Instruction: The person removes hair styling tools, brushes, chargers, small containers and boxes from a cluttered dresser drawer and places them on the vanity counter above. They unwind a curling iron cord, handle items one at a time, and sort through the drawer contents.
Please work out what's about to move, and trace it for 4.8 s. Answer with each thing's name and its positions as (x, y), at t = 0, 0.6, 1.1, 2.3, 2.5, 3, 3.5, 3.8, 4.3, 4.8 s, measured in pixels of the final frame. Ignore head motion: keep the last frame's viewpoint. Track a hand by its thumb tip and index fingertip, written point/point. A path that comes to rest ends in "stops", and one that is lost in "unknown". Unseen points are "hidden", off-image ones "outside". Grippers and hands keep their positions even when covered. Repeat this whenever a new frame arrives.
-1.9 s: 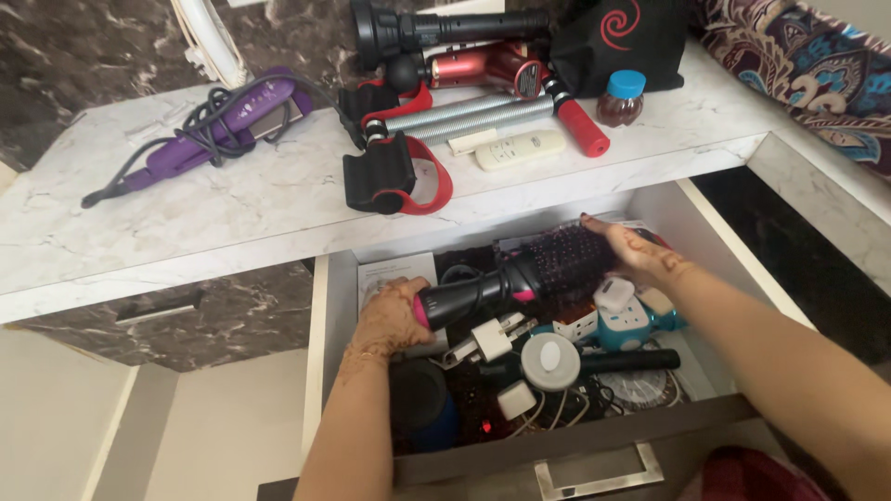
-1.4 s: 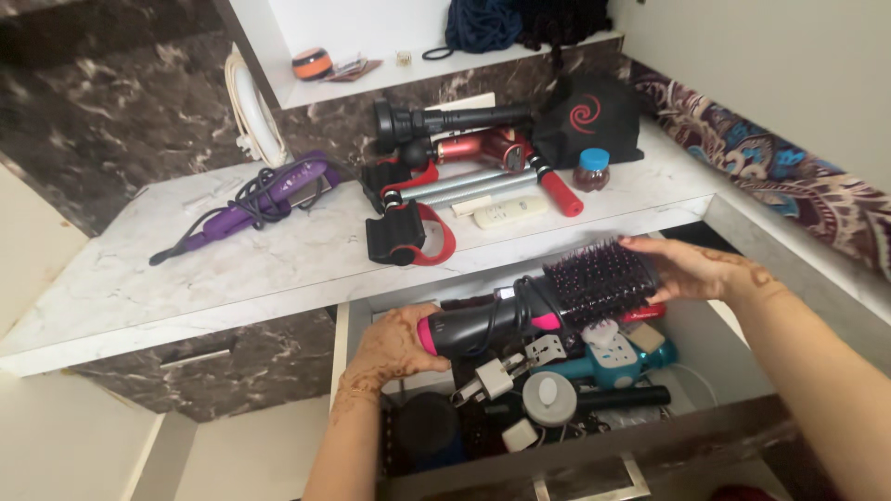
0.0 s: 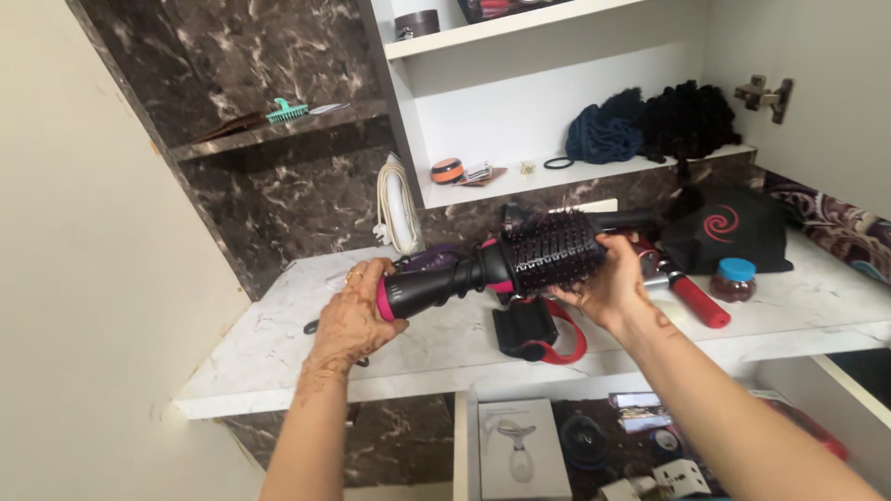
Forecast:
white plug adapter: (621, 493) hidden hidden outside outside (626, 476) (619, 385) (522, 326) (449, 334) (441, 328)
left hand: (403, 323)/(394, 271) (441, 324)/(429, 278) (439, 325)/(423, 279) outside/(601, 492) outside/(606, 493) outside/(620, 466) (618, 413)/(600, 355) (514, 347)/(494, 312) (453, 353)/(433, 328) (439, 344)/(425, 326)
right hand: (601, 232)/(569, 233) (593, 236)/(601, 246) (588, 233)/(599, 236) (639, 490)/(625, 477) outside/(623, 489) (651, 494)/(630, 463) (620, 392)/(613, 367) (523, 328)/(531, 313) (458, 341)/(460, 326) (450, 334)/(454, 322)

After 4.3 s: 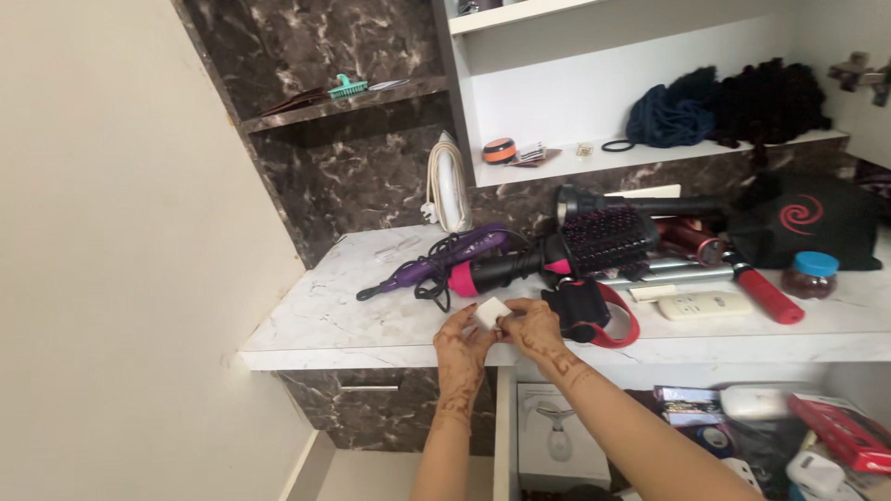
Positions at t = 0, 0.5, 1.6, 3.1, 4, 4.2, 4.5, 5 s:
black massage ball with blue band: (626, 427) (626, 427) (628, 432) (641, 410) (737, 296) (754, 296) (839, 291) (862, 278)
left hand: (494, 332)/(476, 306) (480, 321)/(468, 303) (615, 460)/(619, 412) (628, 438)/(603, 388) (723, 313)/(699, 276) (743, 330)/(711, 284) (823, 328)/(795, 268) (833, 315)/(811, 257)
right hand: (499, 320)/(502, 306) (492, 313)/(497, 302) (681, 432)/(662, 421) (653, 450)/(638, 396) (740, 328)/(745, 290) (761, 333)/(767, 288) (841, 331)/(858, 278) (860, 320)/(879, 272)

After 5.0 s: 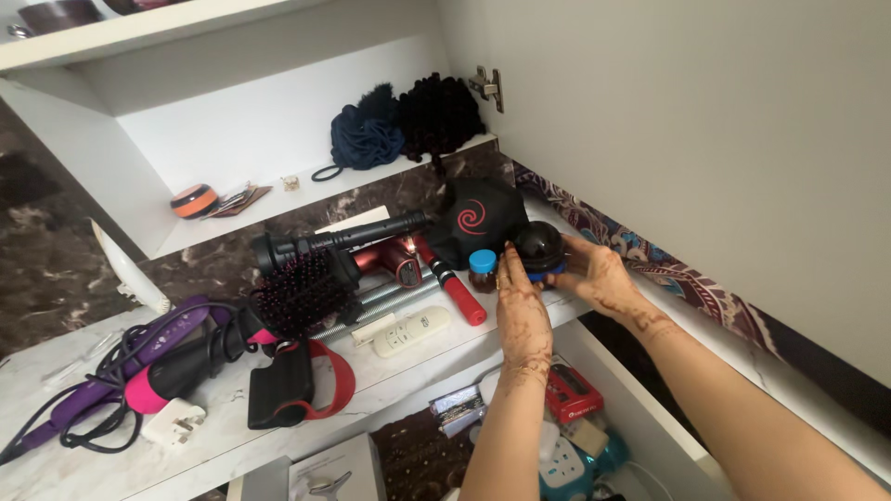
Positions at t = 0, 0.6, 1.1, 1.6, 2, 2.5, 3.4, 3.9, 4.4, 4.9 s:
slim white box: outside outside outside outside outside outside (408, 281) (401, 226) (414, 239) (399, 243)
left hand: (534, 285)/(507, 242) (492, 367)/(497, 352) outside/(432, 493) outside outside outside (371, 325)/(378, 286) (387, 254)/(391, 228) (401, 254)/(395, 242) (402, 335)/(403, 306)
right hand: (553, 283)/(558, 238) (550, 296)/(559, 258) (468, 454)/(454, 449) (467, 491)/(472, 477) (472, 497)/(480, 488) (464, 500)/(470, 482) (436, 270)/(448, 240) (444, 232)/(438, 217) (452, 232)/(448, 224) (449, 263)/(439, 261)

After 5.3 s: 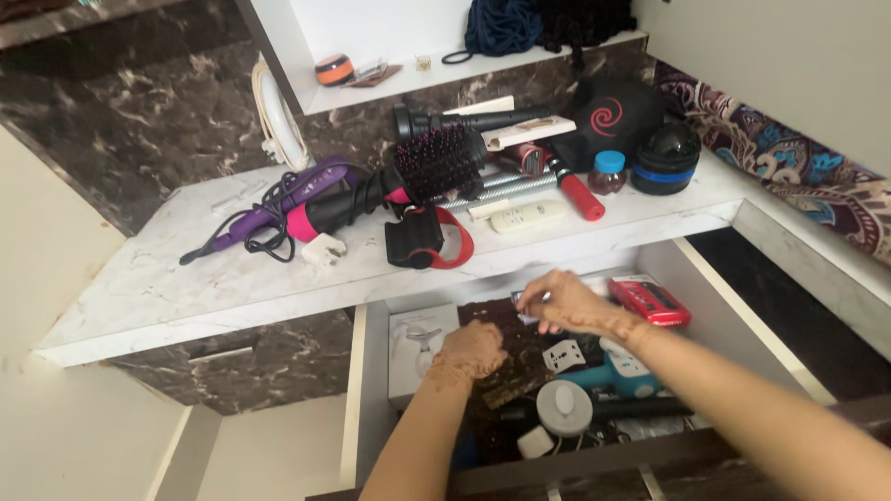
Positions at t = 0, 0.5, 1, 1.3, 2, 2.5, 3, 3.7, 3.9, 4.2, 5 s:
gold and brown patterned packet: (512, 388) (517, 397) (520, 398) (521, 397) (528, 307) (531, 143) (534, 129) (535, 128) (536, 123) (527, 122) (527, 122)
left hand: (499, 354)/(491, 346) (481, 423)/(481, 419) (487, 415)/(483, 413) (502, 411)/(504, 410) (510, 322)/(493, 309) (507, 169)/(499, 162) (502, 144)/(503, 148) (502, 155)/(498, 117) (505, 160)/(504, 117) (495, 225)/(499, 202) (532, 368)/(534, 358)
right hand: (530, 311)/(521, 311) (546, 373)/(550, 371) (551, 371)/(562, 373) (545, 372)/(543, 367) (575, 294)/(569, 280) (577, 137)/(580, 131) (574, 124)/(571, 121) (568, 146)/(567, 125) (568, 149)/(566, 122) (545, 190)/(534, 182) (573, 352)/(567, 342)

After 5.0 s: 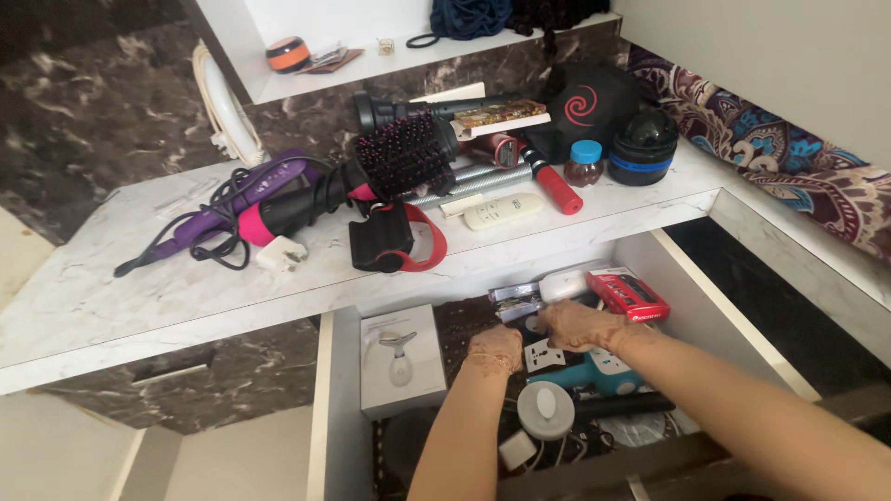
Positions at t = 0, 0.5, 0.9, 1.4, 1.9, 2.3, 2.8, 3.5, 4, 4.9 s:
white and orange socket adapter: (543, 355) (545, 357) (535, 331) (504, 239) (369, 145) (320, 149) (325, 162) (316, 157) stops
white earbuds case: (598, 334) (598, 334) (598, 334) (598, 334) (598, 334) (598, 334) (598, 334) (598, 334) (598, 334) (580, 309)
left hand: (511, 363)/(512, 353) (531, 388)/(537, 343) (535, 371)/(529, 328) (501, 270)/(495, 233) (372, 172)/(355, 143) (324, 177)/(313, 159) (323, 185)/(319, 163) (440, 235)/(442, 227) (547, 350)/(538, 334) (575, 329)/(568, 293)
right hand: (551, 346)/(545, 335) (547, 371)/(535, 348) (543, 331)/(527, 318) (527, 229)/(503, 220) (402, 165)/(391, 142) (356, 158)/(341, 140) (354, 153)/(339, 142) (460, 203)/(446, 200) (586, 297)/(573, 293) (595, 299)/(575, 290)

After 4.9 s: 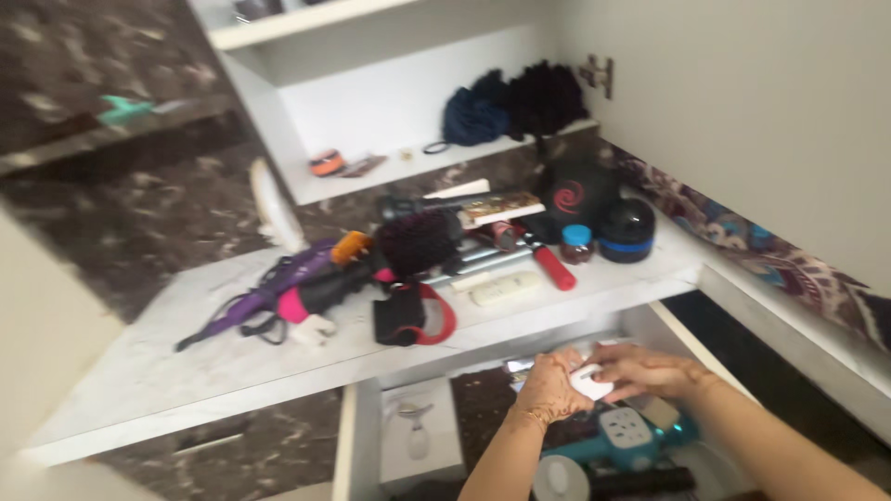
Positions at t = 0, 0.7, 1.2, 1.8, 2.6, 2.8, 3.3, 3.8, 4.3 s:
white earbuds case: (590, 381) (396, 261) (376, 241) (376, 240) (367, 246) stops
left hand: (591, 402)/(581, 364) (395, 276)/(382, 255) (378, 256)/(367, 246) (377, 249)/(372, 239) (429, 280)/(424, 269) (511, 326)/(514, 328) (620, 387)/(607, 370) (630, 383)/(614, 364) (623, 381)/(591, 358)
right hand: (608, 371)/(589, 361) (412, 259)/(417, 245) (392, 248)/(394, 226) (391, 238)/(393, 228) (504, 264)/(494, 259) (553, 305)/(543, 302) (641, 343)/(632, 337) (647, 378)/(655, 372) (648, 379)/(634, 370)

